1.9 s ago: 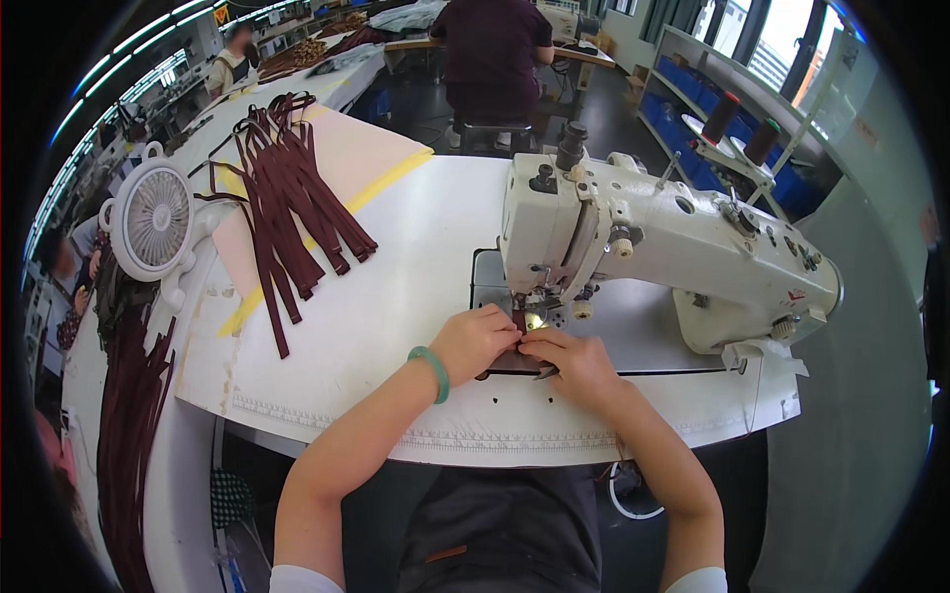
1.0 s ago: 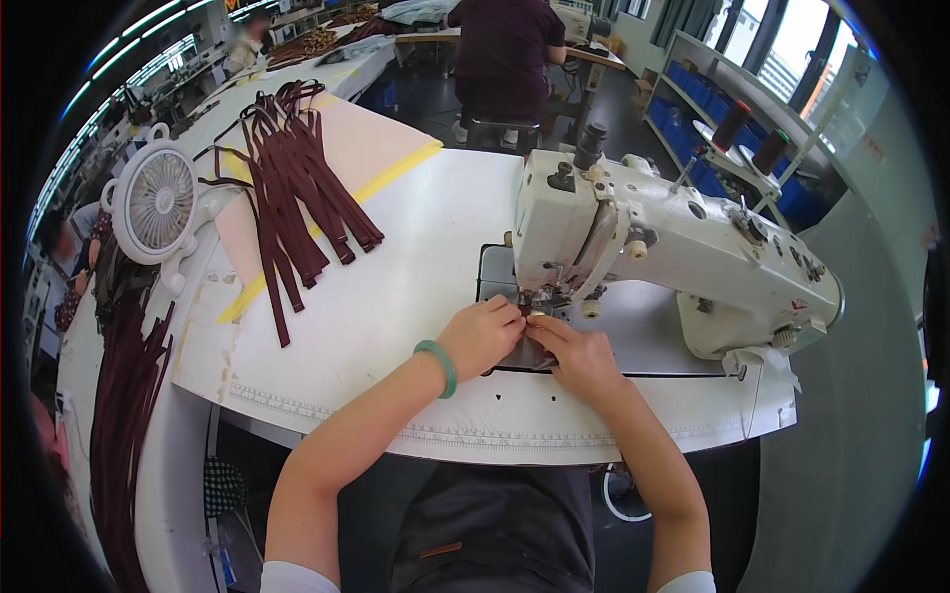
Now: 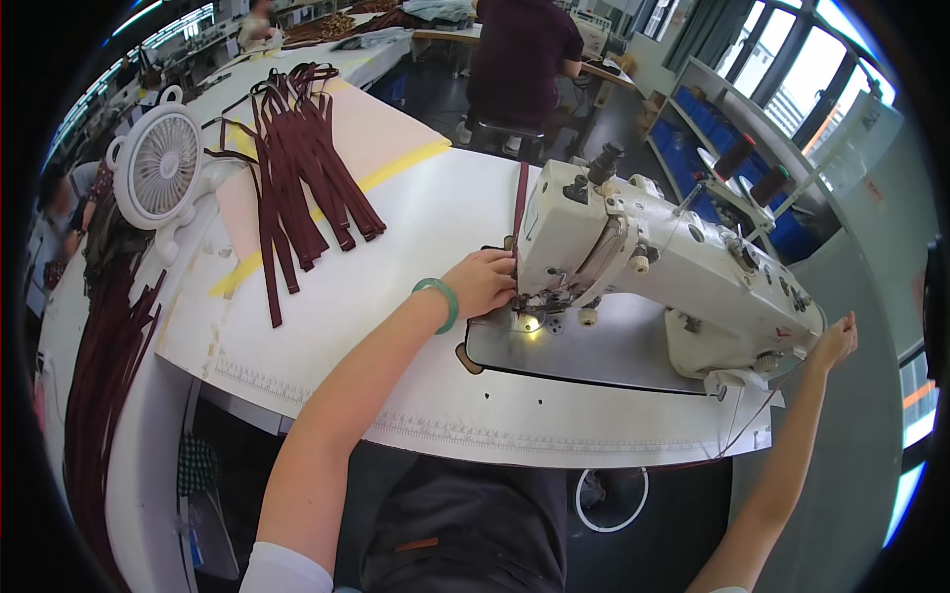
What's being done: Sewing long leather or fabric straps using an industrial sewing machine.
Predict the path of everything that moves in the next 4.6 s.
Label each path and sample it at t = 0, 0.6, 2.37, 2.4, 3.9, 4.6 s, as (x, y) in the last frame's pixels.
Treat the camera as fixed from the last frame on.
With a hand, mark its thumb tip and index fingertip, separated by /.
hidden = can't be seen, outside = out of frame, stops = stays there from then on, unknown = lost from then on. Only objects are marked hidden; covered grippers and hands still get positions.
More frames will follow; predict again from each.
long maroon strap: (521, 200) (438, 222) (447, 222) (448, 222) (419, 268) (440, 342)
left hand: (510, 296)/(514, 292) (497, 317)/(488, 314) (492, 321)/(509, 316) (492, 322)/(509, 316) (504, 365)/(504, 358) (499, 451)/(500, 443)
right hand: (844, 320)/(850, 315) (817, 344)/(809, 349) (813, 354)/(805, 348) (814, 352)/(807, 347) (813, 361)/(807, 360) (530, 399)/(521, 384)

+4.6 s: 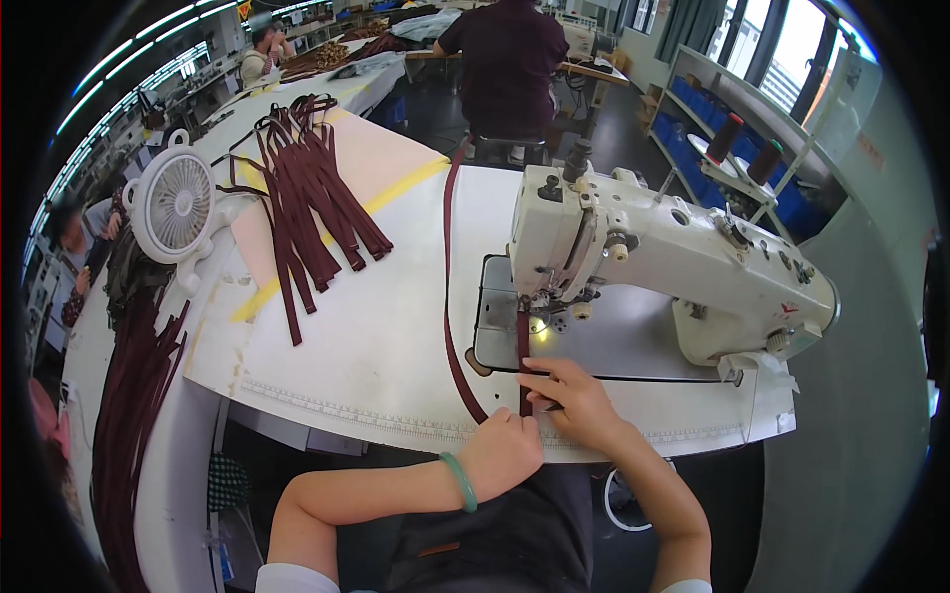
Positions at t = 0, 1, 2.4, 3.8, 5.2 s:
long maroon strap: (451, 348) (531, 375) (528, 350) (529, 357) (522, 350)
long maroon strap: (282, 274) (282, 274) (323, 400) (270, 449) (278, 396)
left hand: (516, 451)/(516, 443) (504, 525)/(483, 510) (412, 512)/(409, 495) (304, 510)/(283, 455) (345, 449)/(352, 448)
right hand: (542, 398)/(532, 384) (545, 422)/(530, 412) (544, 418)/(532, 408) (540, 427)/(524, 413) (537, 425)/(522, 412)

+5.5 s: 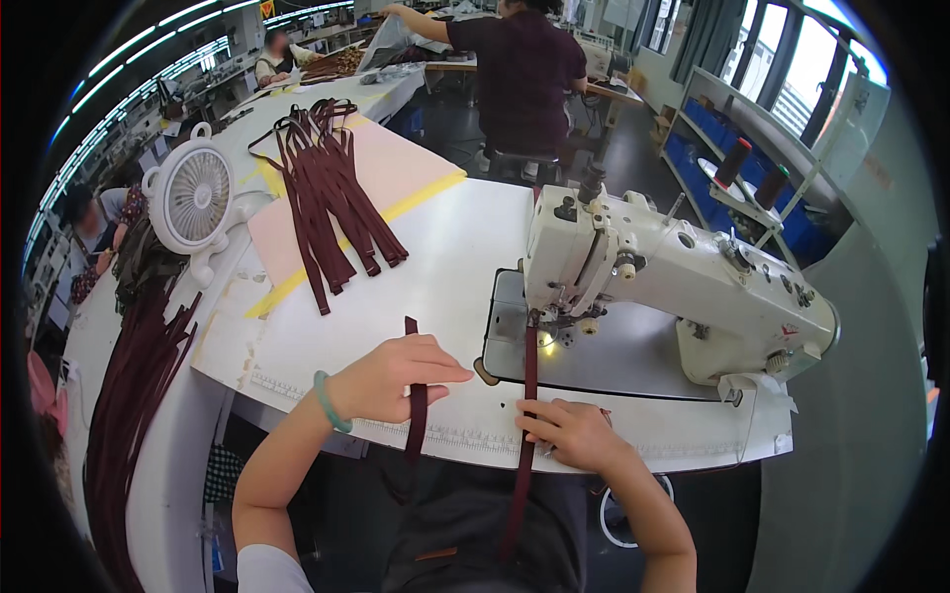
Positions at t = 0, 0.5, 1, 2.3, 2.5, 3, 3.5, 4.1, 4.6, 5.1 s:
long maroon strap: (531, 363) (518, 364) (512, 351) (520, 334) (522, 330) (521, 213) stops
long maroon strap: (419, 408) (491, 415) (494, 421) (489, 421) (489, 422) (491, 415) (492, 405) (492, 406) (491, 404) (500, 398)
small metal thread snips: hidden hidden hidden (556, 417) (557, 400) (561, 399) (715, 412) hidden hidden hidden
left hand: (444, 394)/(465, 380) (521, 387)/(528, 365) (524, 387)/(530, 361) (517, 384)/(524, 366) (506, 376)/(522, 368) (517, 349)/(525, 337) (521, 330)/(526, 311) stops
right hand: (537, 437)/(525, 423) (543, 442)/(524, 427) (550, 442)/(524, 424) (556, 411)/(539, 397) (555, 396)/(540, 384) (561, 392)/(551, 375) (716, 384)/(719, 362) (843, 325)/(842, 324) (827, 355)/(818, 354) (830, 355)/(823, 347)

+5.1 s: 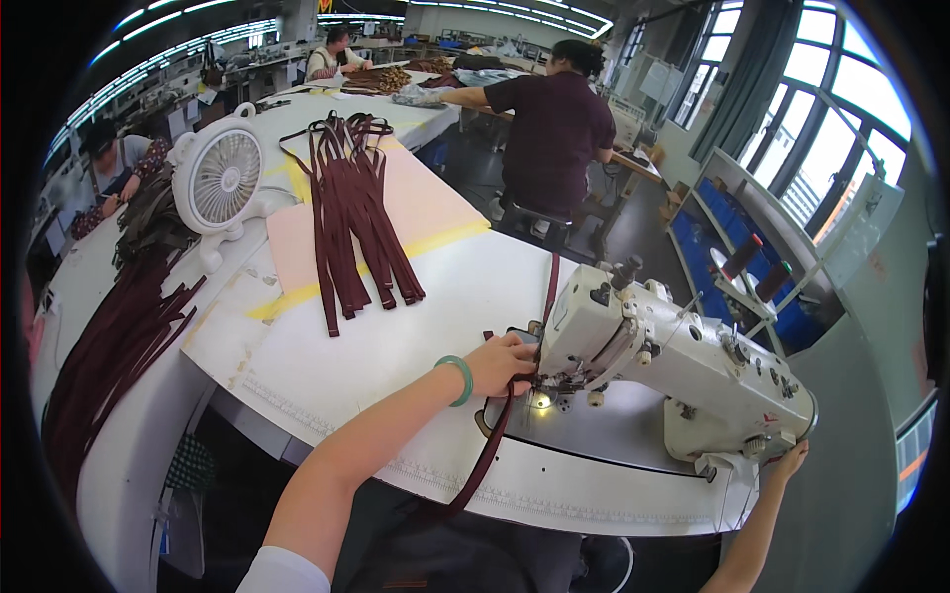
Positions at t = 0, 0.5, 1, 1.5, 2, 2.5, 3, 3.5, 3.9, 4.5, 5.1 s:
long maroon strap: (552, 285) (509, 270) (543, 290) (543, 290) (543, 290) (543, 290) (543, 290) (543, 290) (543, 290) (543, 290) (539, 276)
long maroon strap: (490, 448) (490, 434) (481, 465) (502, 478) (502, 475) (503, 469) (509, 464) (505, 464) (504, 464) (522, 458) (527, 451)
small metal thread snips: hidden hidden hidden hidden hidden hidden hidden hidden hidden (623, 477) (547, 455)
left hand: (523, 386)/(529, 372) (505, 343)/(517, 326) (507, 410)/(511, 372) (527, 429)/(527, 394) (529, 427)/(528, 391) (520, 424)/(527, 397) (509, 417)/(529, 396) (508, 416)/(530, 397) (503, 424)/(523, 411) (502, 446)/(518, 440) (536, 316)/(521, 290)
right hand: (807, 438)/(801, 431) (817, 413)/(809, 417) (804, 434)/(796, 426) (822, 412)/(820, 415) (813, 426)/(803, 424) (812, 429)/(806, 425) (801, 439)/(790, 437) (804, 433)/(794, 432) (826, 443)/(823, 437) (612, 469)/(602, 474) (554, 465)/(552, 462)

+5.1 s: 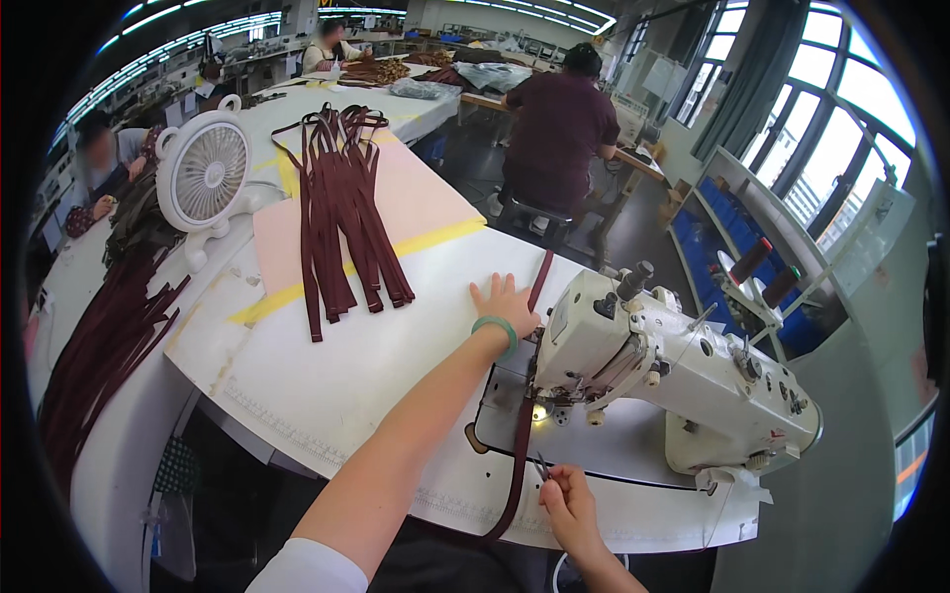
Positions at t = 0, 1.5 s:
right hand: (552, 481)/(550, 476) (488, 540)/(484, 538)

